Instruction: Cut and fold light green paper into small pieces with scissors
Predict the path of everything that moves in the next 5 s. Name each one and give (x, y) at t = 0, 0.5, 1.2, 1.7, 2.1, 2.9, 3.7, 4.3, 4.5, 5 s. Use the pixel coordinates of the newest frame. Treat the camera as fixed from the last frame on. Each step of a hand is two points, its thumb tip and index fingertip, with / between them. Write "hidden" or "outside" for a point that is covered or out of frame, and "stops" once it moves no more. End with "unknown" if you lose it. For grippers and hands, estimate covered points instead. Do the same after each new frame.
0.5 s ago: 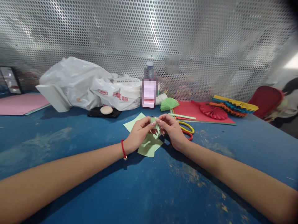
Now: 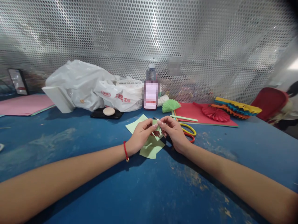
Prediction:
small light green paper piece: (157, 126) (156, 126) (157, 128) (158, 130) (160, 132) (156, 130) (150, 149) (121, 222) (120, 220) (123, 218)
left hand: (161, 125)/(158, 130) (161, 125)/(158, 130) (159, 127)/(159, 132) (159, 124)/(154, 134) (161, 126)/(158, 138) (157, 122)/(156, 133) (147, 151)/(143, 160) outside/(110, 214) outside/(109, 211) (117, 223)/(120, 200)
right hand: (158, 122)/(160, 124) (158, 122)/(161, 127) (158, 124)/(162, 133) (161, 122)/(163, 132) (161, 123)/(162, 132) (156, 125)/(157, 117) (148, 154)/(153, 159) outside/(139, 219) outside/(139, 218) outside

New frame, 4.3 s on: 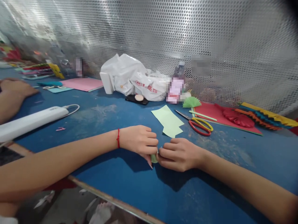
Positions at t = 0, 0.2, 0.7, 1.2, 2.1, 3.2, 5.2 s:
left hand: (157, 165)/(148, 152) (155, 167)/(147, 150) (152, 158)/(152, 149) (148, 154)/(149, 159) (144, 157)/(145, 163) (120, 180)/(155, 161) (127, 182)/(156, 157)
right hand: (160, 160)/(165, 161) (159, 160)/(165, 161) (160, 165)/(164, 165) (158, 157)/(158, 157) (153, 158)/(156, 155) (151, 157)/(156, 152) (153, 150)/(156, 153)

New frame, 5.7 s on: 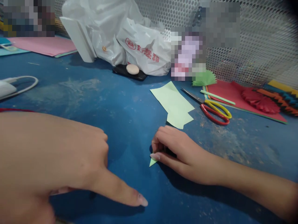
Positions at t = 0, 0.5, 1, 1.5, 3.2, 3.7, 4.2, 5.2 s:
small light green paper piece: (153, 161) (154, 161) (154, 161) hidden hidden (156, 151) (154, 156) (175, 143)
right hand: (154, 155)/(158, 156) (155, 155)/(157, 156) (155, 155)/(158, 157) (156, 154)/(158, 156) (157, 152)/(157, 152) (162, 148)/(150, 132) (166, 176)/(149, 146) (177, 144)/(179, 133)

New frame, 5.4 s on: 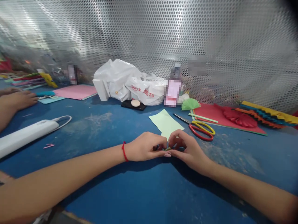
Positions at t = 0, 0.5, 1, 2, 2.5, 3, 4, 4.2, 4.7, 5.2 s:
small light green paper piece: (168, 149) (168, 145) (165, 142) (158, 124) (155, 120) (157, 121) (160, 126) (159, 125) (155, 118) (156, 119)
scissors with red and yellow handles: (193, 126) (193, 126) (193, 126) (193, 125) (190, 125) (197, 118) (195, 115) (199, 114) (191, 122) hidden
left hand: (171, 155)/(160, 153) (171, 153)/(160, 152) (165, 146)/(160, 148) (157, 126)/(157, 129) (156, 122)/(156, 125) (158, 125)/(157, 127) (160, 129)/(158, 132) (161, 128)/(157, 132) (157, 122)/(154, 126) (157, 123)/(155, 126)
right hand: (168, 150)/(171, 145) (168, 148)/(164, 140) (172, 143)/(166, 137) (203, 122)/(204, 123) (195, 127)/(194, 125) (193, 119)/(198, 113) (197, 118)/(183, 125) (197, 114)/(183, 122) (179, 126)/(188, 132) unknown

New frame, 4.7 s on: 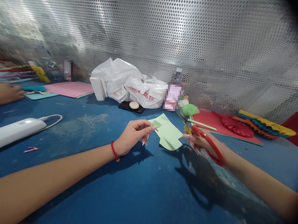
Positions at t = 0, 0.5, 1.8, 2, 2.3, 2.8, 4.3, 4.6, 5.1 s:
small light green paper piece: (156, 124) (157, 125) (158, 132) stops
scissors with red and yellow handles: (193, 130) hidden (179, 146) stops
left hand: (157, 129)/(154, 132) (158, 130)/(155, 133) (161, 134)/(163, 136) stops

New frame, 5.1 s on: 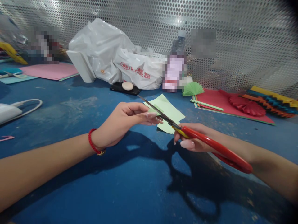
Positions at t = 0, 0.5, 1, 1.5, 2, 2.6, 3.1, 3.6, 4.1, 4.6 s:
small light green paper piece: (153, 112) (153, 112) (153, 112) (152, 112) (152, 110) (151, 110) (152, 110) (151, 111) (151, 111) (153, 119)
scissors with red and yellow handles: (179, 128) (179, 128) (179, 128) (178, 128) (177, 128) (176, 128) (176, 128) (175, 128) (176, 128) (185, 109)
left hand: (155, 115)/(157, 118) (155, 115)/(157, 117) (154, 115)/(157, 117) (156, 114)/(157, 117) (155, 113)/(155, 116) (155, 113)/(156, 115) (155, 114)/(156, 115) (154, 115)/(156, 117) (155, 114)/(156, 117) (156, 116)/(155, 128)
right hand: (177, 144)/(177, 145) (176, 144)/(177, 144) (176, 143)/(176, 144) (176, 146)/(178, 144) (173, 145)/(176, 143) (172, 145)/(179, 145) (173, 149)/(182, 145) (173, 149)/(183, 144) (171, 151)/(187, 145) (185, 116)/(187, 116)

